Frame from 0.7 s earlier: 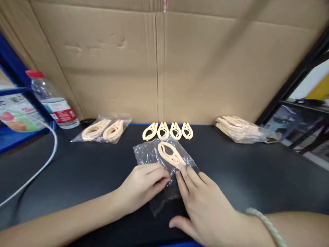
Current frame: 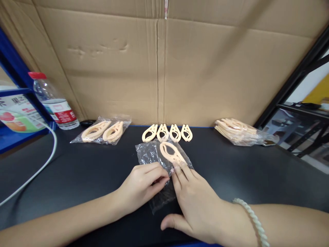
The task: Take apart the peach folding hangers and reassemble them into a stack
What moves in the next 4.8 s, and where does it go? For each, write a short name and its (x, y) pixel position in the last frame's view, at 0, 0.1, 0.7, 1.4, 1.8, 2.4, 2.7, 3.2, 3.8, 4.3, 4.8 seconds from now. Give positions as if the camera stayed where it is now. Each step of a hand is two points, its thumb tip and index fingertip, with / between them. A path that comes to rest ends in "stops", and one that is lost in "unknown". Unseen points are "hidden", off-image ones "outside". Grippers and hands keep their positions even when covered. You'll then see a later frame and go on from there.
clear plastic bag: (162, 172) (160, 172) (161, 173) (173, 183) (175, 186) (174, 185) (175, 186) (174, 183) (173, 183) (173, 181) (171, 178)
peach folding hanger: (172, 154) (169, 154) (169, 154) (173, 164) (177, 168) (177, 167) (177, 169) (179, 164) stops
peach folding hanger: (187, 133) (187, 133) (187, 133) (187, 133) (187, 133) (187, 133) (187, 133) (185, 134) (199, 142) (217, 160) (192, 166)
left hand: (166, 177)/(168, 181) (166, 178)/(168, 182) (166, 179)/(168, 182) (167, 185)/(168, 191) (168, 187)/(169, 193) (169, 187)/(168, 193) (168, 186)/(168, 193) (167, 186)/(168, 193) (167, 187)/(167, 193) (168, 184)/(169, 189) (167, 181)/(169, 186)
right hand: (155, 224)/(170, 172) (158, 222)/(166, 170) (156, 214)/(168, 168) (172, 155)/(165, 161) (168, 153)/(167, 156) (173, 157)/(171, 161) (170, 162)/(170, 163) (185, 132)/(175, 133) (208, 140)/(202, 141) (241, 163)/(231, 158) unknown

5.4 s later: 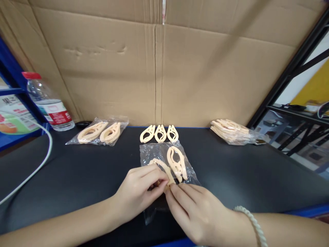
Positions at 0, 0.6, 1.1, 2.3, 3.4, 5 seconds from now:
clear plastic bag: (168, 172) (166, 174) (171, 179) (171, 175) (165, 173) (170, 174)
peach folding hanger: (162, 172) (151, 161) stops
peach folding hanger: (173, 134) (173, 134) (173, 134) hidden (174, 160) (176, 161)
right hand: (176, 207)/(165, 193) (167, 200)/(160, 195) unknown

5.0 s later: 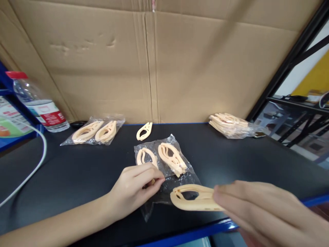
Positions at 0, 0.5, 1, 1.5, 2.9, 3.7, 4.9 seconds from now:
clear plastic bag: (166, 172) (161, 171) (158, 170) (165, 176) (166, 174) (161, 176) (162, 170)
peach folding hanger: hidden (162, 175) (148, 158) (149, 167) stops
peach folding hanger: (144, 131) (144, 131) (144, 131) (144, 131) hidden (169, 160) (171, 162)
left hand: (161, 176)/(165, 182) (161, 177)/(165, 180) (159, 176)/(161, 179) (159, 179)/(162, 183) (157, 176)/(160, 180) (159, 184)/(163, 188) (141, 196)/(142, 200)

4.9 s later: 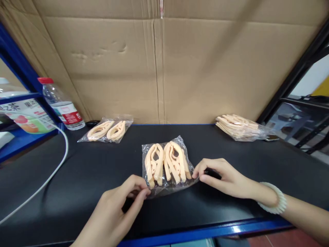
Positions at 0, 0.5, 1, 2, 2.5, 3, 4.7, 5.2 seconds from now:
clear plastic bag: (168, 167) (168, 166) (170, 165) (169, 162) (159, 157) (155, 156) (139, 137) (137, 141)
left hand: (147, 191)/(148, 194) (148, 179)/(145, 182) (145, 191)/(159, 190) (148, 202)/(166, 191) (170, 184)/(180, 176) (164, 172)/(176, 160) (141, 126)/(140, 123) (137, 129)/(134, 128)
right hand: (200, 177)/(201, 182) (192, 165)/(197, 171) (193, 166)/(196, 169) (194, 162)/(195, 159) (172, 143)/(172, 134) (163, 132)/(164, 130) (150, 126)/(153, 126) (149, 129)/(151, 130)

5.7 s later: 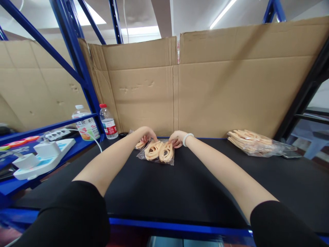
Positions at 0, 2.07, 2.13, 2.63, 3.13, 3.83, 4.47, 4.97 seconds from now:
clear plastic bag: (158, 152) (163, 150) (162, 148) (139, 128) (135, 136) (137, 137) (138, 138) (136, 135)
left hand: (157, 139)/(155, 140) (162, 141)/(163, 143) (161, 140)/(162, 142) (137, 121)/(138, 124) unknown
right hand: (165, 138)/(166, 140) (169, 138)/(168, 140) (168, 138)/(167, 140) (145, 120)/(145, 122) (140, 125)/(141, 128) (158, 134)/(159, 136) (187, 157)/(184, 158) (188, 159)/(184, 159)

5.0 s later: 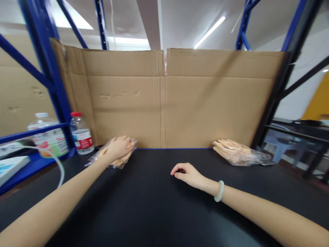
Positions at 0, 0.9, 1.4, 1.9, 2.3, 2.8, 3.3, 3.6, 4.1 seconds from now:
clear plastic bag: (238, 150) (235, 148) (235, 145) (201, 145) (167, 162) (167, 165) (167, 166) (167, 165) (165, 152)
bunch of peach folding hangers: (233, 148) (230, 147) (230, 143) (197, 142) (162, 160) (162, 164) (163, 165) (162, 165) (164, 148)
right hand: (176, 176)/(171, 177) (248, 139)/(250, 139) (238, 138)/(240, 139) (205, 139)/(204, 140) (170, 152)/(171, 150) (181, 157)/(179, 158) (187, 170)/(178, 160) (187, 169)/(179, 160) (193, 161)/(190, 158)

